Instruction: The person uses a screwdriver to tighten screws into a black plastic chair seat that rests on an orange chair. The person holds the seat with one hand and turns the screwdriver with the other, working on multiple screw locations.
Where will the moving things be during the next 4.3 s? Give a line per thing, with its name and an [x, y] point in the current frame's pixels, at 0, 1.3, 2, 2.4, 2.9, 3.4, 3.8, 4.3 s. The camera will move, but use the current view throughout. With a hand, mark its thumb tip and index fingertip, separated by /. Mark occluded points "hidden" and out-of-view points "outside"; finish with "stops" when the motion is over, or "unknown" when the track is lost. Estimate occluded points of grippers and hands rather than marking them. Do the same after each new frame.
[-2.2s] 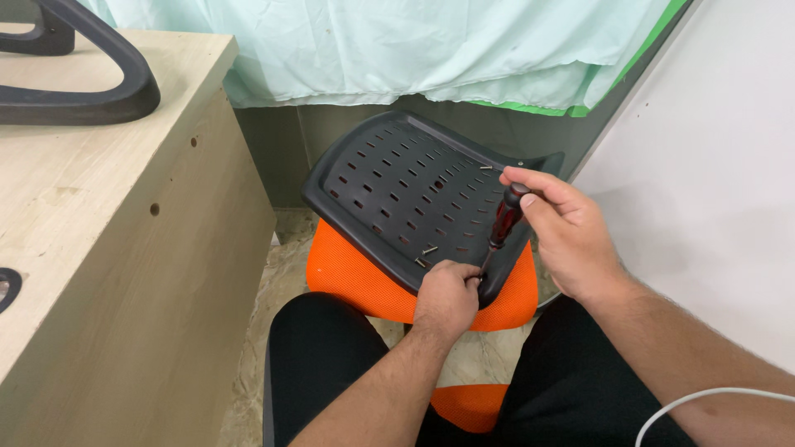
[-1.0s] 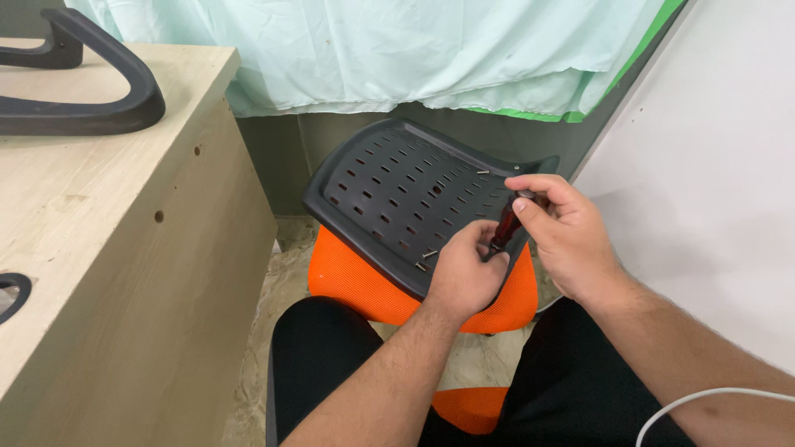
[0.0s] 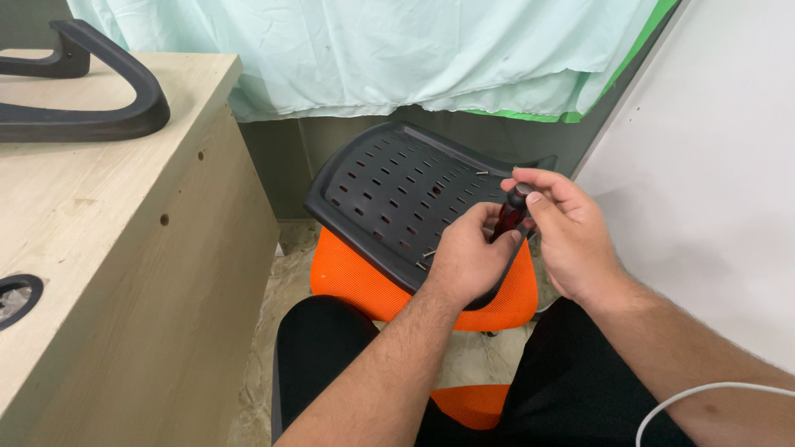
right hand: [533, 195]/[515, 176] [525, 196]/[509, 177] [531, 197]/[524, 170] [538, 195]/[521, 177] [522, 199]/[522, 166] [513, 206]/[511, 170] stops

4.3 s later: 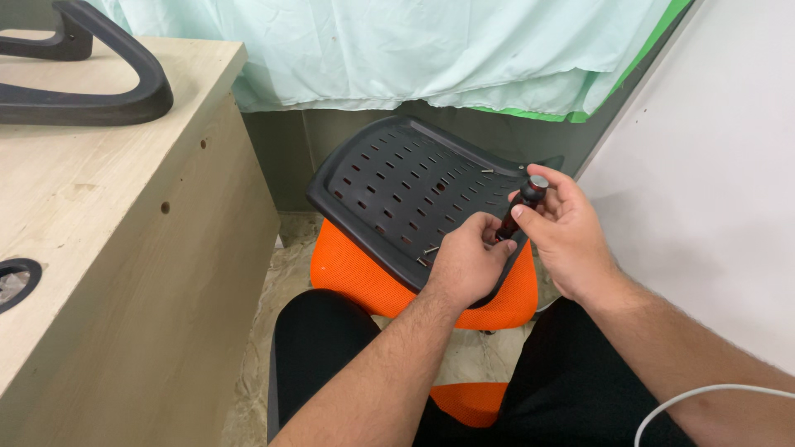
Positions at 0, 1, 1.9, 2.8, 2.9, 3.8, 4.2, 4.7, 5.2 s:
left hand: [510, 243]/[500, 229] [508, 239]/[503, 227] [509, 242]/[502, 230] [510, 244]/[501, 228] [506, 255]/[495, 235] [478, 279]/[476, 275] stops
right hand: [521, 207]/[527, 170] [524, 211]/[519, 181] [522, 211]/[523, 182] [525, 213]/[518, 167] [517, 208]/[515, 170] stops

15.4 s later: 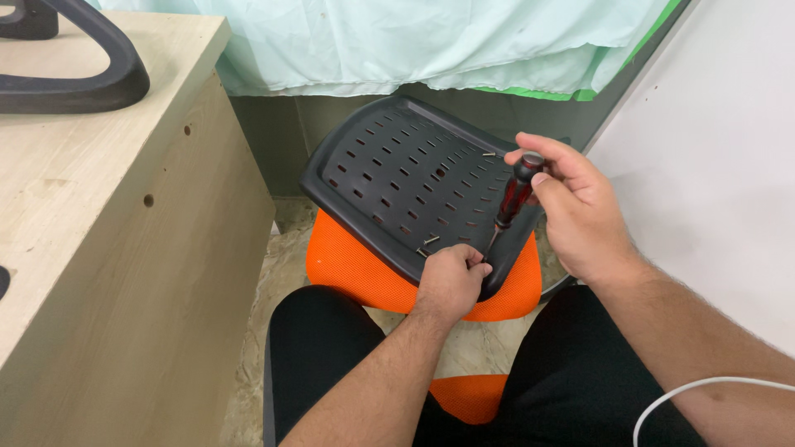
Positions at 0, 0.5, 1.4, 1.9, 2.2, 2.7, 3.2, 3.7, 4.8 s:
right hand: [535, 180]/[520, 148] [528, 179]/[513, 150] [522, 182]/[510, 151] [522, 181]/[512, 149] [535, 180]/[518, 151] [523, 181]/[515, 147] [522, 182]/[513, 153] [527, 179]/[516, 144] [508, 199]/[505, 151]

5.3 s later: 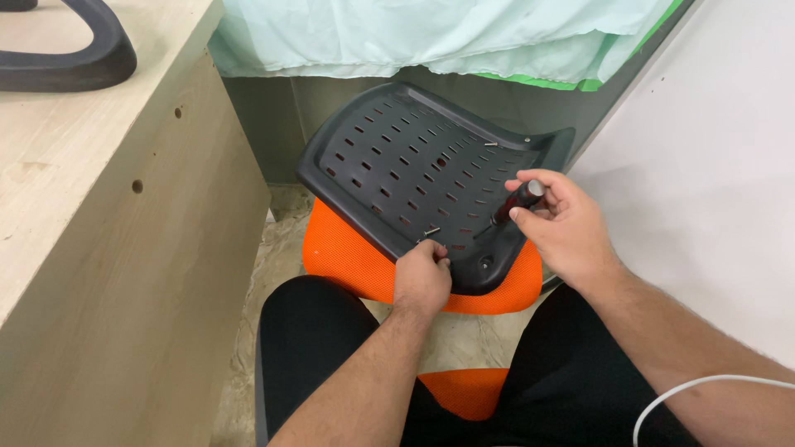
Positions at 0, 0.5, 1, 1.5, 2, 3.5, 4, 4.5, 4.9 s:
red and black screwdriver: [509, 209] [500, 219] [489, 227] [492, 216] [554, 183] [557, 212] [565, 216] [562, 210] [542, 212]
black perforated plastic chair seat: [425, 180] [425, 176] [432, 174] [434, 176] [448, 172] [525, 173] [471, 173] [462, 174] [453, 178]
left hand: [445, 260]/[443, 256] [420, 249]/[411, 231] [424, 243]/[422, 235] [451, 219]/[453, 214] [538, 218]/[536, 198] [521, 242]/[518, 225] [523, 249]/[532, 234] [516, 240]/[528, 226] [495, 243]/[507, 227]
right hand: [516, 212]/[516, 178] [509, 221]/[506, 194] [493, 232]/[489, 204] [498, 223]/[496, 202] [558, 192]/[560, 166] [562, 213]/[571, 199] [577, 211]/[581, 207] [578, 204]/[582, 205] [556, 204]/[558, 204]

